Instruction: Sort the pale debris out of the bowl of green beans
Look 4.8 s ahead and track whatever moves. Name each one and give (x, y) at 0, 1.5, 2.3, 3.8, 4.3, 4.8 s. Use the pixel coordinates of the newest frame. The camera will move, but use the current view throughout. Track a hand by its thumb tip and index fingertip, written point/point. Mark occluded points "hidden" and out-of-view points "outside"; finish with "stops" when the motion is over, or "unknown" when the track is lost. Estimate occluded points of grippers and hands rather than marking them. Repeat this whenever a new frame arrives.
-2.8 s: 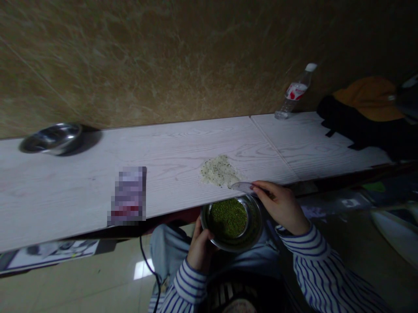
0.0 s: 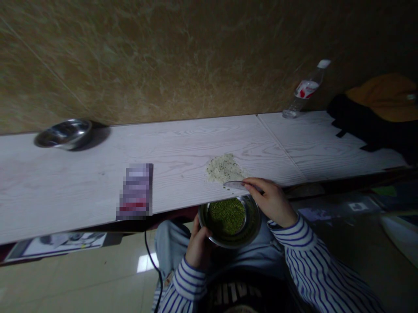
clear plastic protractor: (234, 185) (249, 187) (256, 187) (256, 188) (254, 188) (253, 190)
right hand: (247, 185)/(240, 183) (262, 188)/(256, 185) (269, 189)/(263, 185) (270, 191)/(264, 187) (269, 189)/(262, 186) (266, 191)/(260, 188)

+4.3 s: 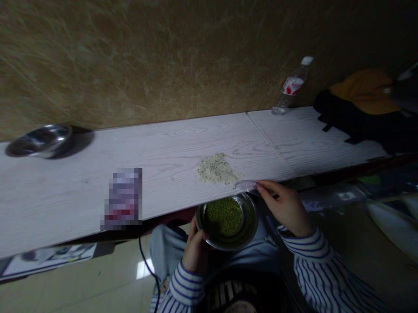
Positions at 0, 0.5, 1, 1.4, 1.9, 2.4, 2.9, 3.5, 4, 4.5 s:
clear plastic protractor: (246, 186) (244, 188) (242, 190) (239, 189) (241, 187) (246, 186) (242, 189) (241, 180) (244, 170) (240, 168)
right hand: (259, 187)/(253, 184) (257, 189)/(251, 186) (254, 191)/(248, 188) (251, 191)/(245, 187) (254, 189)/(249, 185) (258, 189)/(254, 185) (254, 191)/(248, 187) (251, 179)/(246, 176) (256, 169)/(250, 167) (249, 167)/(244, 164)

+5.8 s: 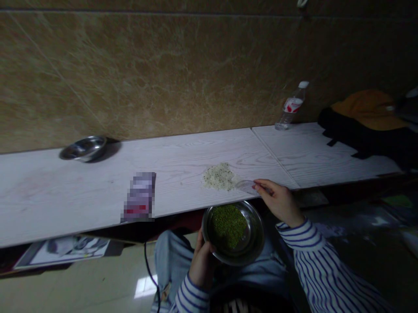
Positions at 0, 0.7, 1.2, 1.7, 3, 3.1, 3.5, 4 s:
steel bowl of green mung beans: (233, 232) (232, 232) (234, 226) (242, 223) (233, 221) (235, 220) (240, 221) (239, 220)
clear plastic protractor: (247, 186) (242, 188) (244, 175) (245, 176) (247, 181) (245, 181) (240, 190) (242, 186)
left hand: (216, 246)/(208, 223) (215, 244)/(207, 222) (216, 231)/(212, 213) (219, 223)/(217, 206) (216, 224)/(208, 208) (217, 223)/(210, 207) stops
right hand: (256, 186)/(251, 183) (251, 187)/(245, 183) (251, 174)/(248, 171) (251, 173)/(248, 170) (252, 177)/(250, 171) (252, 180)/(249, 174) (248, 189)/(244, 184) (250, 185)/(247, 180)

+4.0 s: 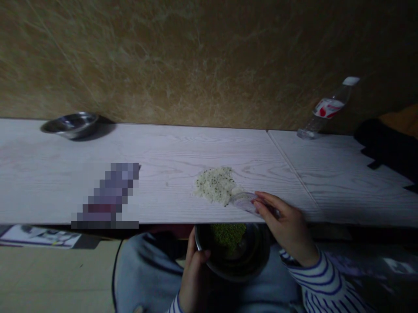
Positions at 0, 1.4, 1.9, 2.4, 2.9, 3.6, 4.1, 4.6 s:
clear plastic protractor: (245, 202) (239, 206) (237, 211) (239, 204) (239, 204) (243, 194) (246, 200) (247, 206)
right hand: (256, 204)/(253, 195) (253, 208)/(248, 201) (252, 211)/(245, 205) (252, 205)/(248, 199) (251, 206)/(247, 199) (254, 195)/(250, 189) (258, 201)/(254, 195) (259, 206)/(255, 201)

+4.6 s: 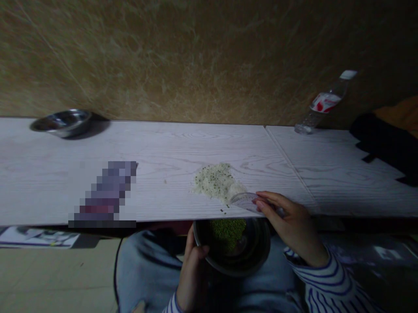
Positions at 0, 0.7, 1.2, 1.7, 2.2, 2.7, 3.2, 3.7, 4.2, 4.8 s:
steel bowl of green mung beans: (232, 244) (231, 245) (230, 245) (223, 249) (230, 250) stops
clear plastic protractor: (246, 201) (242, 203) (239, 205) (233, 217) (245, 204) (246, 198) (247, 203) (251, 208) (251, 208) (241, 200)
left hand: (206, 244)/(203, 217) (205, 244)/(202, 218) (205, 243)/(201, 215) (198, 252)/(193, 224) (203, 255)/(199, 224) (204, 256)/(199, 225) (205, 256)/(200, 224) (205, 253)/(202, 222) stops
right hand: (258, 201)/(254, 196) (254, 203)/(250, 197) (252, 206)/(247, 199) (247, 215)/(241, 209) (259, 205)/(255, 198) (258, 199)/(254, 193) (260, 203)/(255, 198) (265, 208)/(260, 203) (265, 207)/(260, 202) (252, 200)/(247, 194)

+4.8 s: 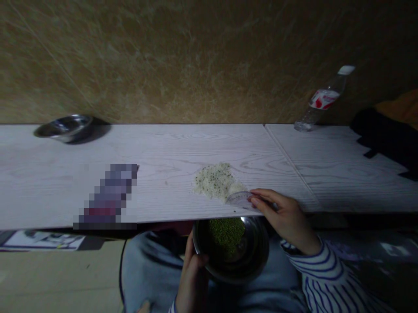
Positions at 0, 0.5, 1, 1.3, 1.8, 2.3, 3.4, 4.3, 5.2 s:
clear plastic protractor: (241, 199) (242, 193) (243, 196) (242, 199) (243, 202) (240, 208) (249, 185) (233, 193) (236, 204)
right hand: (252, 198)/(247, 193) (253, 191)/(249, 187) (253, 194)/(249, 190) (254, 197)/(249, 194) (255, 201)/(249, 198) (252, 207)/(245, 201) (258, 185)/(255, 179) (244, 192)/(238, 187) (250, 203)/(242, 199)

